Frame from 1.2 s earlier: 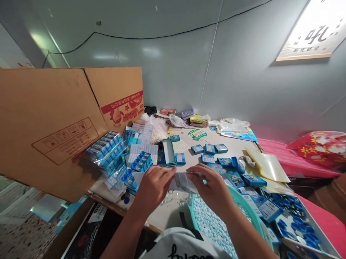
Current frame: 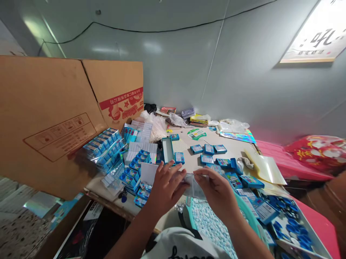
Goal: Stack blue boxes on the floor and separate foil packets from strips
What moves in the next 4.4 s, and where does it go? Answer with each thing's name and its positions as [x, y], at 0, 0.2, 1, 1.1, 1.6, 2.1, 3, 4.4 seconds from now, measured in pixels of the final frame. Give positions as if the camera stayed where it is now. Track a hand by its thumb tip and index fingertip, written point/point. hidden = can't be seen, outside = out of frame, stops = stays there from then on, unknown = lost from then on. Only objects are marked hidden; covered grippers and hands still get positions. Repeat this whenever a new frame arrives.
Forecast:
white and silver foil sheet: [181, 182] [180, 183] [217, 220] [217, 221] [199, 215] [199, 215] [199, 215] [210, 219]
narrow silver foil strip: hidden hidden [157, 191] [161, 198] [174, 234] [125, 210] [116, 175] hidden
left hand: [185, 185]/[187, 171] [182, 187]/[185, 178] [153, 187]/[145, 172] [159, 195]/[150, 177] [174, 230]/[166, 193] [128, 212]/[129, 214] [111, 172]/[113, 168] [148, 217]/[152, 215]
right hand: [196, 175]/[193, 175] [195, 175]/[193, 175] [230, 207]/[231, 205] [224, 201]/[224, 195] [167, 216]/[165, 222] [125, 205]/[132, 205] [119, 174]/[121, 177] [211, 223]/[205, 211]

